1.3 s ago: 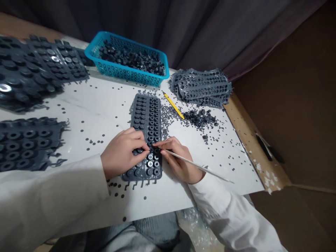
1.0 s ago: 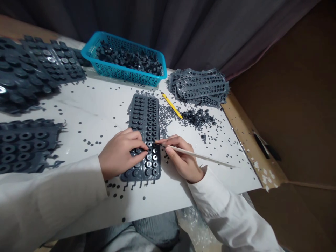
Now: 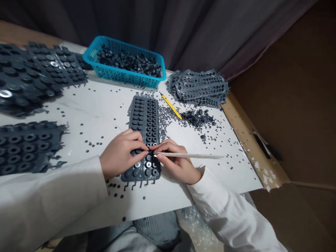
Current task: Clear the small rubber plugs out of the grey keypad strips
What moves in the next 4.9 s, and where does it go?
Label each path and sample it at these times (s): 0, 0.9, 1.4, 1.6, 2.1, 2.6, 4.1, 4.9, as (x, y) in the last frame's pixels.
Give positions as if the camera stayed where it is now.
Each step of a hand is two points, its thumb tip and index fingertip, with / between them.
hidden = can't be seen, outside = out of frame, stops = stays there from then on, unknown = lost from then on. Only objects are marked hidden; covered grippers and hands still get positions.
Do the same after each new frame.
white flat stick: (190, 155) (190, 168) (187, 170) (194, 156) (192, 179) (186, 192) (184, 179) (191, 170)
left hand: (147, 149)/(147, 151) (147, 149)/(147, 151) (147, 149)/(147, 152) (147, 150)/(147, 150) (144, 158)/(142, 156) (143, 157)/(142, 152) (147, 155)/(146, 158) (148, 155)/(147, 157)
right hand: (157, 155)/(155, 154) (158, 158)/(153, 157) (158, 155)/(154, 157) (163, 149)/(161, 148) (158, 168)/(156, 170) (154, 165)/(152, 166) (156, 161)/(152, 160) (159, 167)/(156, 165)

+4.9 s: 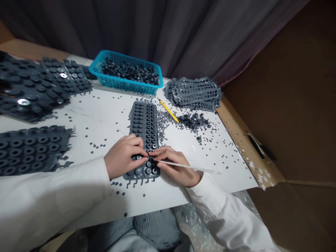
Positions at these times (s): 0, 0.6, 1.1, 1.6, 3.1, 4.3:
white flat stick: (187, 167) (185, 181) (189, 166) (189, 171) (189, 181) (194, 162)
left hand: (148, 155)/(147, 157) (148, 155)/(147, 158) (148, 156)/(148, 157) (148, 155)/(148, 157) (147, 162)/(146, 164) (148, 162)/(147, 162)
right hand: (158, 165)/(156, 164) (160, 162)/(154, 160) (159, 165)/(155, 164) (159, 165)/(155, 164) (157, 174)/(154, 172) (168, 150)/(164, 148)

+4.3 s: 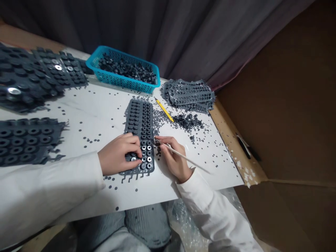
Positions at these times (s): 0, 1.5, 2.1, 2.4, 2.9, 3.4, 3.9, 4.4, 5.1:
white flat stick: (186, 158) (177, 155) (177, 160) (175, 170) (174, 187) (169, 189) (174, 172) (181, 157) (184, 155)
left hand: (142, 158)/(140, 158) (142, 153)/(142, 153) (142, 152)/(142, 155) (141, 152)/(142, 154) (142, 151)/(141, 155) (142, 150)/(140, 155) (142, 151)/(141, 155) (142, 152)/(142, 154) (142, 153)/(144, 151)
right hand: (161, 146)/(158, 145) (153, 156)/(151, 156) (152, 158)/(149, 158) (150, 162)/(147, 159) (147, 162)/(143, 161) (148, 160)/(142, 159) (153, 154)/(148, 153) (156, 155)/(153, 154) (157, 151)/(155, 151)

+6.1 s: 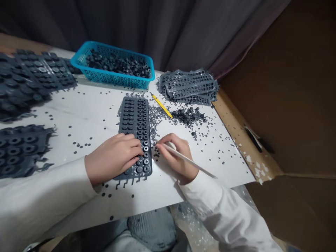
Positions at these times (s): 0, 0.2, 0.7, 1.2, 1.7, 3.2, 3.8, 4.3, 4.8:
white flat stick: (188, 160) (162, 153) (159, 141) stops
yellow craft knife: (162, 106) (162, 106) (155, 94) (185, 124) (172, 146) (170, 159) (210, 132) (226, 132) (174, 152)
left hand: (139, 156)/(141, 157) (139, 156)/(141, 157) (138, 156)/(144, 155) (138, 157)/(144, 154) (139, 154)/(143, 153) (138, 138)/(139, 139) (156, 140)/(157, 137) (195, 105)/(191, 101) (138, 170)/(140, 165)
right hand: (157, 145)/(158, 146) (161, 132)/(159, 133) (156, 99)/(152, 96) (169, 117)/(153, 119) (150, 149)/(160, 152) (152, 155)/(159, 163) (182, 121)/(187, 129) (193, 116)/(190, 122) (167, 130)/(161, 132)

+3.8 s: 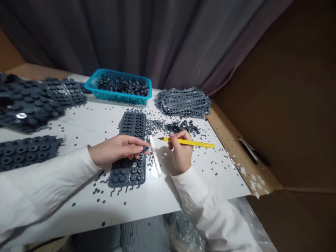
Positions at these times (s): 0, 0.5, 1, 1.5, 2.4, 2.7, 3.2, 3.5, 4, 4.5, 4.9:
white flat stick: (155, 155) (155, 155) (155, 155) (156, 154) (152, 146) (152, 152) (173, 196) (172, 201) (172, 202) (168, 196) (168, 206)
yellow craft knife: (188, 143) (207, 143) (163, 160) (145, 164) stops
left hand: (147, 149)/(150, 147) (185, 119)/(182, 116) (132, 177)/(134, 172) (132, 179)/(135, 174) (122, 184)/(122, 180) (123, 183)/(122, 178) (124, 182)/(124, 178) (126, 181)/(125, 171) stops
right hand: (171, 133)/(176, 140) (183, 129)/(181, 134) (161, 142)/(155, 143) (158, 152)/(151, 153) (140, 158)/(137, 160) (136, 164)/(133, 165) (139, 193)/(136, 192) (142, 193)/(138, 194) (141, 192)/(138, 193) (140, 186)/(138, 186) (140, 188)/(137, 191)

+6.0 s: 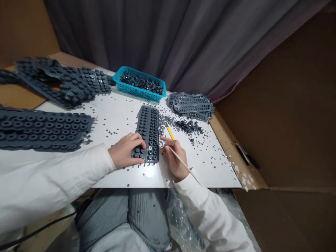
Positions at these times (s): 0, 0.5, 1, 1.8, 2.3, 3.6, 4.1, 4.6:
white flat stick: (183, 163) (182, 171) (182, 168) (184, 161) (182, 170) (177, 186) (182, 167) (181, 170)
left hand: (144, 159)/(144, 150) (149, 157)/(148, 156) stops
right hand: (167, 146)/(165, 148) (159, 164)/(158, 165) (160, 162)/(159, 163) (160, 157)/(159, 155) (156, 165)/(156, 164) (158, 160)/(153, 160) (158, 166)/(158, 163) (158, 165)/(157, 162)

